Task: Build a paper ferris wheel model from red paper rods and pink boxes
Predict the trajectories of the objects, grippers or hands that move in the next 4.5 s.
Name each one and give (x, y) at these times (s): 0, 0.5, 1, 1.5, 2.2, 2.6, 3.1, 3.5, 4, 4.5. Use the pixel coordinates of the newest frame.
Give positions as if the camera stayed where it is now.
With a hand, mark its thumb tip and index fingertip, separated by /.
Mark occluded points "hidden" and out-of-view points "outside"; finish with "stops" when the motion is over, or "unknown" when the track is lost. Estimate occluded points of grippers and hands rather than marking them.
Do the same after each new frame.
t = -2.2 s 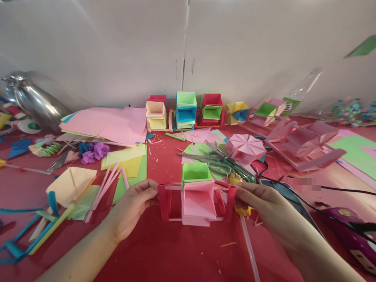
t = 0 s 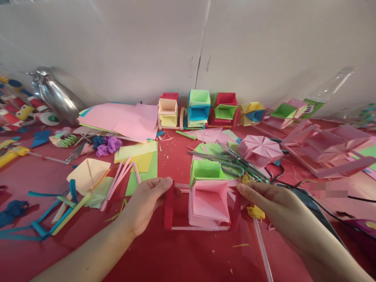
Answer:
paper ferris wheel with red frame and pink and green boxes: (209, 195) (209, 197) (213, 170) (209, 164) (217, 168) (218, 165) (212, 168) (210, 168) (212, 169) (212, 173)
left hand: (172, 178)/(177, 188) (174, 183)/(171, 193) (183, 157)/(179, 164) (183, 151)/(179, 157) (177, 158)/(177, 165) (180, 157)/(175, 151) (180, 160)/(179, 161) (177, 162)/(178, 163) (179, 163)/(179, 165) (179, 164)/(179, 166)
right hand: (236, 184)/(237, 201) (245, 182)/(247, 202) (248, 157)/(251, 175) (247, 152)/(246, 172) (253, 156)/(251, 175) (252, 156)/(249, 174) (243, 158)/(237, 173) (245, 159)/(240, 169) (243, 164)/(243, 156) (242, 170)/(241, 169)

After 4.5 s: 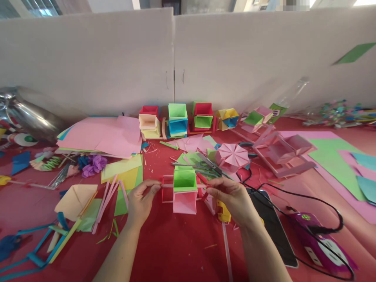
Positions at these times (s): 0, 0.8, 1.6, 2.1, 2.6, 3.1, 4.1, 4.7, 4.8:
paper ferris wheel with red frame and pink and green boxes: (184, 191) (186, 191) (184, 188) (180, 186) (180, 180) (178, 161) (179, 161) (171, 194) (170, 195)
left hand: (157, 185)/(159, 184) (157, 185)/(158, 185) (158, 184)/(159, 181) (156, 181)/(157, 179) (153, 175)/(154, 174) (155, 153)/(156, 152) (158, 152)/(159, 153) (147, 185)/(148, 186) (148, 186)/(149, 187)
right hand: (207, 188)/(208, 185) (207, 185)/(205, 186) (207, 185)/(205, 185) (205, 182)/(202, 183) (204, 177)/(203, 178) (204, 159)/(203, 158) (203, 156)/(201, 156) (199, 191)/(196, 192) (199, 193)/(195, 195)

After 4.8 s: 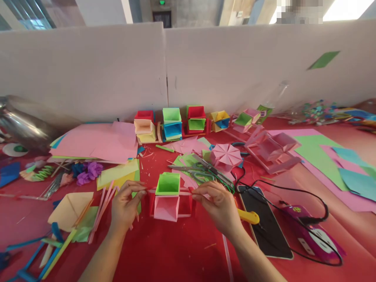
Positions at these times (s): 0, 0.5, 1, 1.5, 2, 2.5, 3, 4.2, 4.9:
left hand: (146, 190)/(147, 191) (147, 192)/(148, 191) (147, 191)/(148, 189) (146, 194)/(149, 189) (141, 191)/(142, 189) (131, 186)/(130, 189) (114, 182)/(116, 194) outside outside
right hand: (196, 193)/(192, 195) (196, 194)/(193, 196) (196, 194)/(193, 194) (196, 195)/(192, 190) (195, 196)/(191, 191) (194, 195)/(192, 192) (227, 181)/(222, 186) outside/(192, 243) outside/(188, 270)

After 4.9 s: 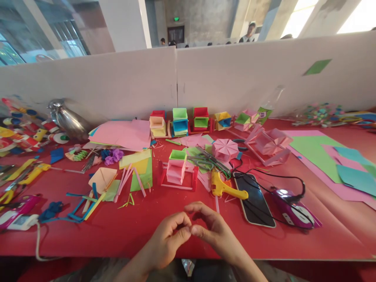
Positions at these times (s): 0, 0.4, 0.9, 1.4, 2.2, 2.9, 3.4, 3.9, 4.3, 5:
paper ferris wheel with red frame and pink and green boxes: (177, 169) (177, 169) (177, 169) (177, 169) (177, 169) (178, 169) (185, 150) (215, 91) (188, 93) (192, 95)
left hand: (194, 226)/(186, 237) (195, 216)/(191, 224) (195, 221)/(194, 228) (190, 219)/(188, 230) (145, 199)/(146, 193) (158, 164)/(160, 159) (165, 145)/(166, 146) (171, 131)/(171, 138) (171, 166)/(173, 172) (173, 167)/(175, 173)
right hand: (192, 228)/(187, 209) (199, 213)/(192, 203) (195, 220)/(189, 207) (191, 221)/(185, 209) (211, 181)/(209, 181) (197, 167)/(194, 168) (206, 146)/(202, 149) (235, 88)/(232, 90) (200, 84)/(200, 81) (204, 90)/(205, 87)

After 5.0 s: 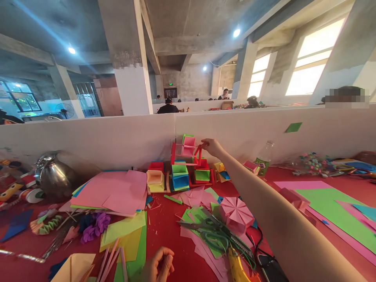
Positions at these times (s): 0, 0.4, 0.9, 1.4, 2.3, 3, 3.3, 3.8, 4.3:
yellow hot glue gun: (237, 268) (237, 268) (237, 268) (274, 281) (248, 256) (235, 253) (247, 266) stops
green paper sheets: (133, 263) (133, 263) (133, 263) (133, 263) (133, 263) (126, 259) (119, 253) outside (186, 271)
left hand: (172, 253)/(173, 259) (164, 249)/(163, 275) outside/(202, 265) (133, 278)/(136, 261) (127, 265)/(118, 259) (135, 266)/(128, 260) (125, 247)/(123, 257) (156, 275)/outside (158, 265)/(161, 251)
right hand: (199, 145)/(199, 142) (204, 169)/(211, 178) outside outside/(281, 278) (257, 275)/(252, 255) (226, 279)/(221, 254) outside/(215, 271) (199, 267)/(194, 222) (206, 255)/(201, 252)

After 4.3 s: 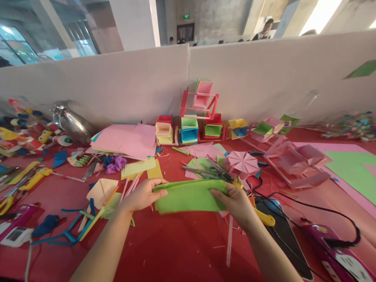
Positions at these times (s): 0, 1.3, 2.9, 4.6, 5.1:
green paper sheets: (191, 197) (183, 211) (185, 218) (167, 194) (185, 210)
bright yellow paper piece: (154, 170) (154, 170) (154, 170) (154, 170) (171, 184)
pale yellow paper strip: (139, 167) (139, 167) (139, 167) (132, 166) (163, 182)
left hand: (168, 191)/(171, 184) (164, 229)/(164, 235) (174, 212)/(171, 205) (165, 199)/(176, 209) (182, 209)/(189, 205)
right hand: (210, 189)/(206, 187) (206, 231)/(198, 229) (197, 215)/(196, 200) (136, 164)/(137, 158) unknown

